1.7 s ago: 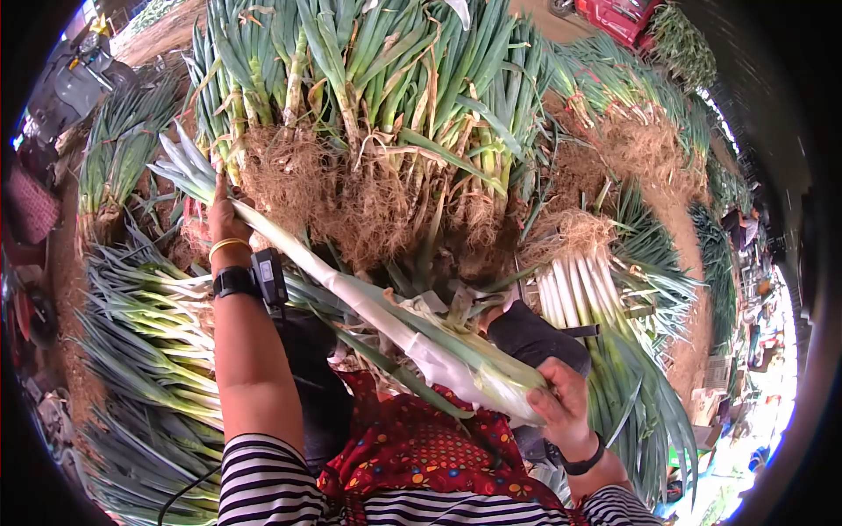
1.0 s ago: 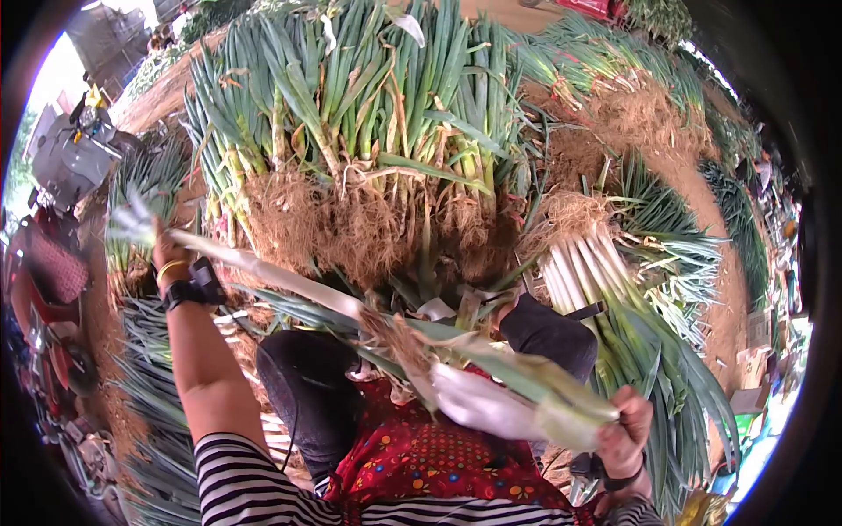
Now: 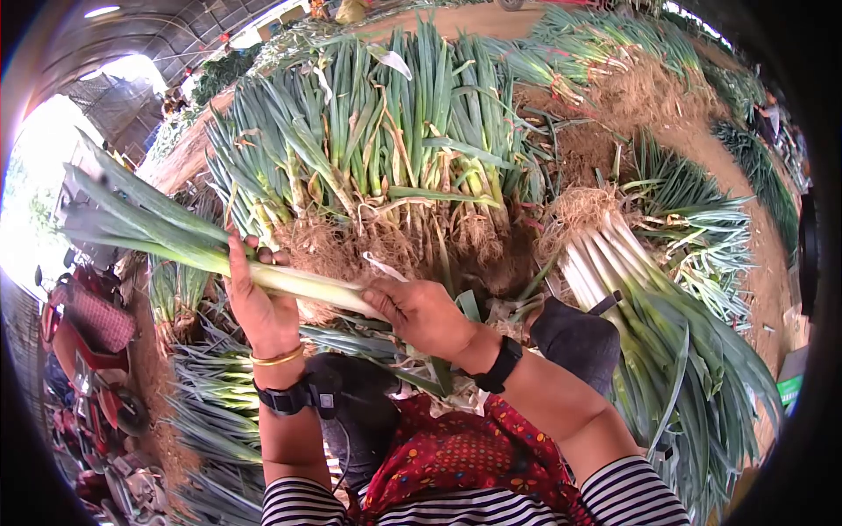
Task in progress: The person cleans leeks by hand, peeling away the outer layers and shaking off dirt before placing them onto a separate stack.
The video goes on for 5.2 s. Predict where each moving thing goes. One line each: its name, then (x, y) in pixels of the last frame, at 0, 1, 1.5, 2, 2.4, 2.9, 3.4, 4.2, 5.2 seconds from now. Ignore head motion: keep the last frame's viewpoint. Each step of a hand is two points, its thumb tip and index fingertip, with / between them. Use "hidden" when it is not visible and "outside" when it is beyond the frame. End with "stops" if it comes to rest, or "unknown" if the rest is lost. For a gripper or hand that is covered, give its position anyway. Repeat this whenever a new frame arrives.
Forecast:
long leek with white stalk: (263, 275) (274, 278) (234, 296) (218, 241) (565, 230) (706, 272) (690, 318) (696, 308) (682, 290)
long green leaf with pale sheath: hidden (415, 258) (427, 254) (435, 253) (430, 221) stops
left hand: (229, 244)/(236, 232) (228, 228)/(258, 193) (174, 289)/(196, 219) (205, 181)/(207, 160) (583, 235)/(585, 214) (625, 236)/(632, 203) (599, 280)/(598, 270) (612, 284)/(621, 266) (612, 287)/(616, 272)
right hand: (368, 301)/(365, 287) (416, 330)/(408, 348) (450, 303)/(439, 322) (473, 352)/(470, 326) (622, 256)/(593, 190) (749, 304)/(754, 267) (712, 357)/(726, 325) (722, 352)/(735, 322) (699, 333)/(689, 308)

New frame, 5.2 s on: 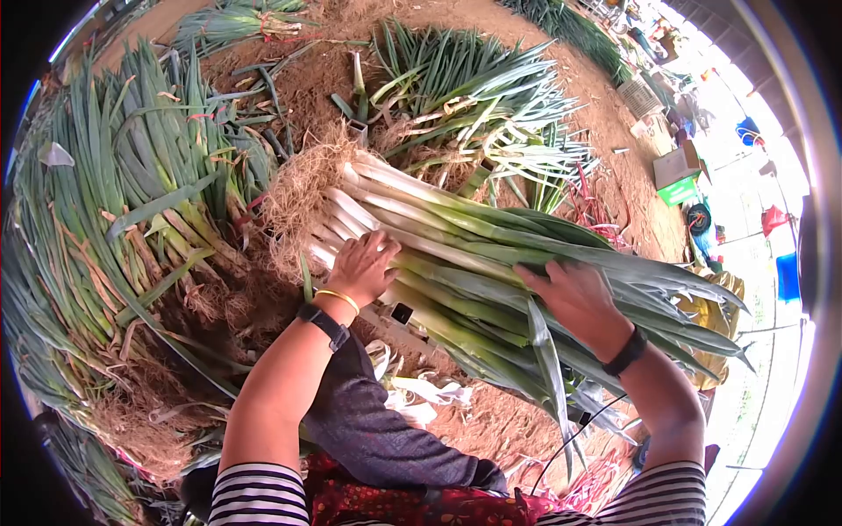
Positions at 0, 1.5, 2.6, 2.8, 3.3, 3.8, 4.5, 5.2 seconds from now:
long leek with white stalk: (507, 237) (485, 216) hidden hidden hidden hidden hidden hidden
unpeeled leek with fanned leaves: hidden hidden (58, 363) (58, 363) (58, 363) (58, 363) (51, 359) (59, 338)
left hand: (398, 271)/(394, 246) (373, 231)/(352, 189) (213, 405)/(180, 372) (158, 422)/(136, 402) (99, 448)/(97, 435) (93, 477)/(93, 461) (107, 495)/(107, 485) (106, 494)/(105, 482)
right hand: (559, 292)/(528, 268) (543, 308)/(523, 274) (448, 247)/(460, 214) (316, 265)/(317, 224) (111, 394)/(102, 363) (82, 363)/(87, 353) (89, 402)/(74, 377) (89, 396)/(69, 370)

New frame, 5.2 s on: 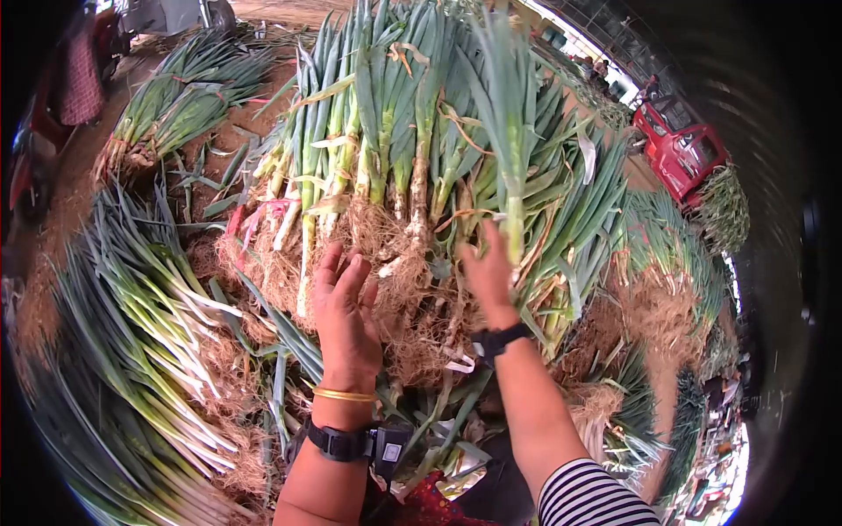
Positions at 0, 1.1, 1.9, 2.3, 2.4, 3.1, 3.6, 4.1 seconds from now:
thick leek with dirty skin: (422, 147) (497, 378) (519, 417) (506, 441) (437, 384) (313, 350) (468, 414) (383, 351)
unpeeled leek with fanned leaves: (514, 210) hidden (542, 286) stops
wilted leaf with brown tip: hidden hidden (592, 397) (511, 436) (486, 456) hidden hidden hidden
dry brown strip of leek skin: hidden hidden hidden hidden hidden hidden (501, 422) (502, 387)
left hand: (352, 260)/(343, 243) (451, 293)/(484, 296) (487, 379)/(517, 347) (458, 354)/(496, 330) (415, 336)/(462, 302) (238, 304)/(320, 263) (436, 363)/(455, 339) (381, 312)/(377, 291)
right hand: (458, 247)/(486, 219) (520, 520)/(510, 485) (555, 425)/(545, 430) (533, 468)/(527, 470) (515, 479)/(520, 469) (506, 495)/(512, 489) (508, 450)/(530, 429) (552, 456)/(548, 456)

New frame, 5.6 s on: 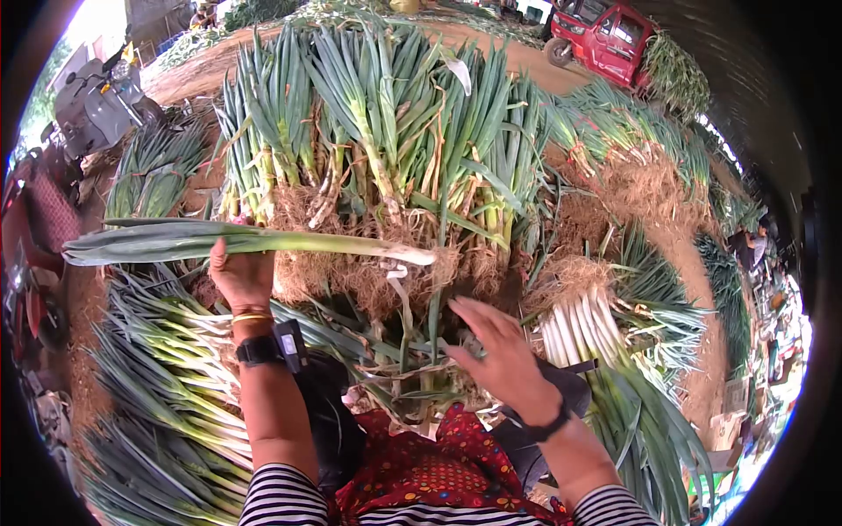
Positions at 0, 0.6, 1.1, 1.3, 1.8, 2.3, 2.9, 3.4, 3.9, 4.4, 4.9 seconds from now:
thick leek with dirty skin: (263, 241) (316, 236) (292, 235) (291, 249) (232, 262) (239, 264) (266, 266) (272, 267) (269, 267) (274, 270) (281, 280)
long green leaf with pale sheath: hidden (261, 206) (446, 167) (475, 179) (576, 226) (428, 257) stops
thin translucent leek skin: hidden hidden hidden hidden hidden hidden (378, 312) (392, 324) (405, 347) (376, 339) (414, 333)
left hand: (217, 240)/(236, 221) (292, 224)/(309, 202) (267, 216)/(284, 208) (265, 214)/(276, 218) (203, 233)/(212, 227) (200, 246)/(211, 214) (228, 225)/(244, 218) (235, 224)/(250, 212) (230, 236)/(252, 212) (234, 240)/(260, 216) (216, 250)/(259, 209)
right hand: (452, 353)/(460, 305) (339, 249)/(344, 227) (416, 218)/(405, 219) (439, 234)/(423, 239) (563, 287)/(552, 289) (442, 323)/(450, 280) (390, 322)/(386, 302) (410, 333)/(406, 325) (409, 329)/(409, 324) (373, 339)/(372, 327) (411, 307)/(402, 316)

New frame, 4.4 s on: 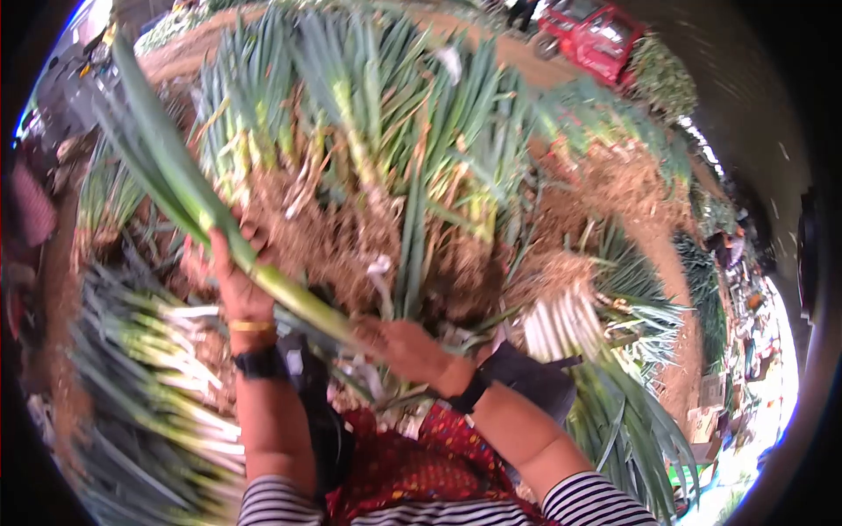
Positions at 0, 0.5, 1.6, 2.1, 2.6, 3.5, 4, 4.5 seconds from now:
thick leek with dirty skin: (253, 267) (260, 278) (348, 228) (621, 347) (625, 378) (554, 401) stops
thin translucent leek skin: (362, 339) (401, 331) hidden hidden hidden hidden hidden hidden
left hand: (208, 234)/(237, 206) (188, 246)/(236, 199) (244, 145)/(310, 137) (690, 326)/(671, 349) (607, 335)/(624, 330) (551, 335)/(557, 319) stops
right hand: (359, 339)/(357, 325) (398, 304)/(388, 313) (628, 286)/(637, 253) (702, 328)/(699, 310) (655, 424)/(667, 402) (596, 433)/(610, 413) (623, 436)/(622, 453) (579, 481)/(583, 469)

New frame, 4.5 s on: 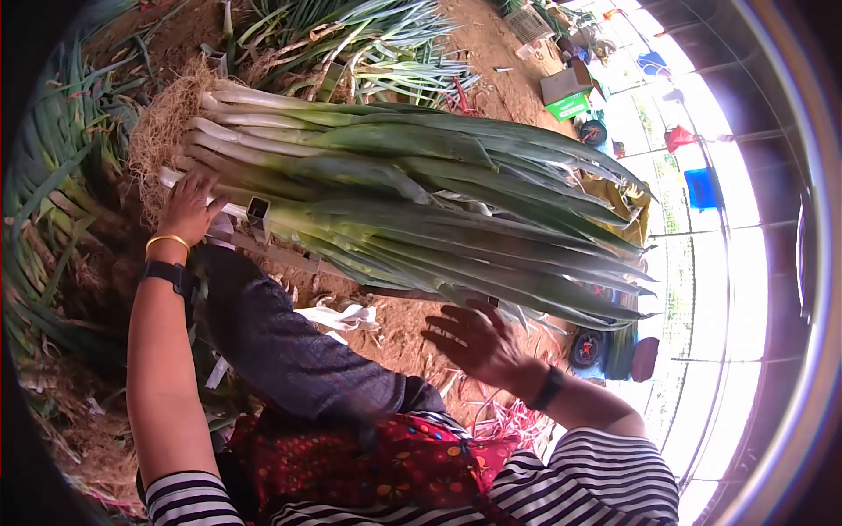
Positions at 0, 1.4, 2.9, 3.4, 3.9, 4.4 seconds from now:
left hand: (222, 202)/(211, 175) (221, 203)/(213, 176) (179, 263)/(161, 228) (70, 426)/(60, 404) unknown
right hand: (445, 349)/(431, 339) (475, 279)/(469, 221) (395, 244)/(417, 219) (118, 350)/(111, 317) (59, 401)/(48, 379) unknown

